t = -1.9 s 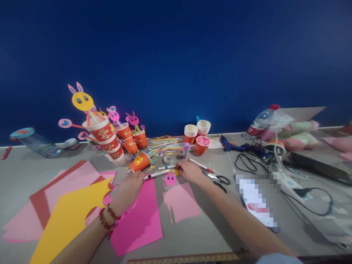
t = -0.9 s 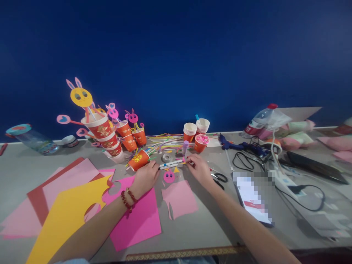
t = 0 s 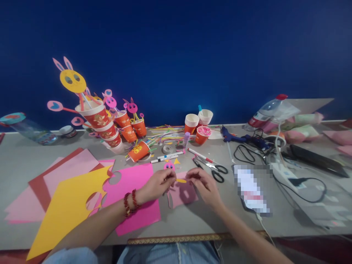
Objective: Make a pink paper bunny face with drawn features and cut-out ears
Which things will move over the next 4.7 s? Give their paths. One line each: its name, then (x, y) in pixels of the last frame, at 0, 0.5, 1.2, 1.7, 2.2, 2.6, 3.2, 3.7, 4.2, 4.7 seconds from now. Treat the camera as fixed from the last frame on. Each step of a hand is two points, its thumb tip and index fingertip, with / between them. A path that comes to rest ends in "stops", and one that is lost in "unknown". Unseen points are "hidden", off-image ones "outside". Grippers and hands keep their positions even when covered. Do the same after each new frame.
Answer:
small yellow paper ear cutout: (181, 180) (176, 195) (175, 200) stops
light pink paper scrap: (182, 194) (179, 187) (177, 186) stops
left hand: (175, 178)/(174, 183) (173, 186)/(176, 189) (165, 206)/(173, 202) (167, 211)/(174, 202) (169, 214)/(175, 202) (171, 217)/(176, 202) (171, 214)/(177, 204) (171, 214)/(177, 204) (169, 211)/(176, 204) (171, 214)/(176, 203)
right hand: (191, 178)/(186, 178) (182, 196)/(178, 194) (179, 197)/(176, 196) (179, 200)/(175, 200) stops

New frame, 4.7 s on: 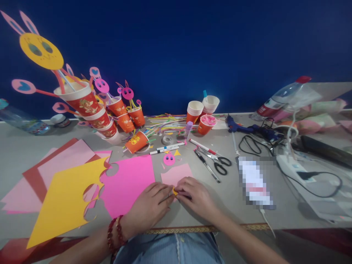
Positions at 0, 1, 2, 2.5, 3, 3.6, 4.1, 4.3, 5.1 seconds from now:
black gel pen: (207, 165) (204, 159) (206, 152) (209, 151) (209, 150) (211, 153) (209, 187) (200, 206) (204, 202)
black pen cap: (198, 154) (199, 154) (200, 144) (206, 144) (203, 145) (186, 160) stops
left hand: (170, 207)/(176, 196) (172, 215)/(177, 198) (172, 215)/(176, 197) (172, 215)/(176, 198) (172, 216)/(177, 198) (172, 216)/(177, 198) stops
right hand: (177, 193)/(176, 193) (204, 160)/(206, 160) (202, 147)/(200, 153) (203, 146)/(202, 153) (201, 147)/(199, 151) (207, 155)/(205, 151) (187, 188)/(185, 185) (182, 194)/(177, 195) (184, 191)/(176, 189)

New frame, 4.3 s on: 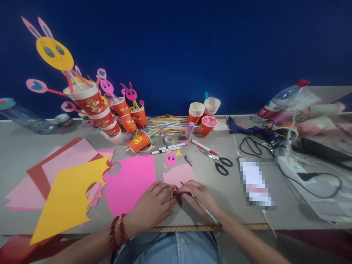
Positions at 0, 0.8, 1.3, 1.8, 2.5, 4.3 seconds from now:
black gel pen: (202, 205) (205, 201) (196, 188) (194, 189) (193, 190) (201, 211)
right hand: (184, 193)/(179, 193) (186, 189)/(178, 188) (181, 185)/(183, 188) (180, 186)/(180, 189) (180, 186)/(180, 189) (186, 202)/(188, 208)

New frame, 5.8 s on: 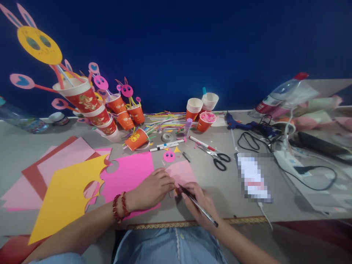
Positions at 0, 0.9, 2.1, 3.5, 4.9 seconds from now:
black gel pen: (199, 207) (195, 202) (200, 205) (196, 213) (193, 183)
left hand: (169, 191)/(177, 189) (167, 194)/(177, 189) (166, 194)/(177, 190) (171, 209)/(178, 196) (184, 226)/(176, 206)
right hand: (185, 193)/(183, 190) (180, 193)/(180, 198) (185, 190)/(180, 188) (184, 195)/(178, 194) (180, 177)/(175, 176)

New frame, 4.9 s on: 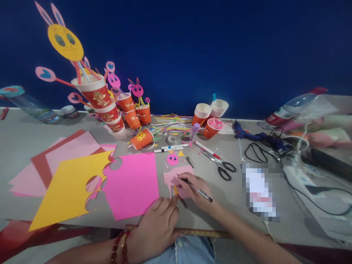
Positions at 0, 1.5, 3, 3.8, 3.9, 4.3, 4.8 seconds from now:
black gel pen: (196, 190) (197, 196) (186, 183) (186, 181) stops
left hand: (183, 234)/(176, 211) (192, 239)/(183, 205) stops
right hand: (183, 181)/(178, 181) (181, 186)/(176, 186) (178, 191)/(177, 195) (178, 189)/(176, 193) (178, 189)/(176, 192) (178, 187)/(176, 191) (178, 185)/(177, 189)

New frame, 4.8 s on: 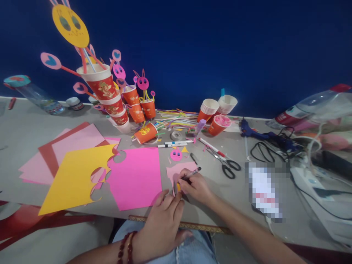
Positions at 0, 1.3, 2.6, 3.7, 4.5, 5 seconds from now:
black gel pen: (191, 175) (192, 176) (201, 181) (196, 190) (206, 185) (205, 185)
left hand: (193, 235)/(184, 202) (194, 236)/(184, 203) (190, 235)/(183, 203) (177, 207)/(184, 196) (184, 208)/(186, 190) (185, 210)/(186, 190)
right hand: (181, 180)/(180, 184) (181, 179)/(181, 183) (188, 176)/(183, 176) (187, 185)/(178, 179) (191, 177)/(182, 171) (191, 181)/(190, 184)

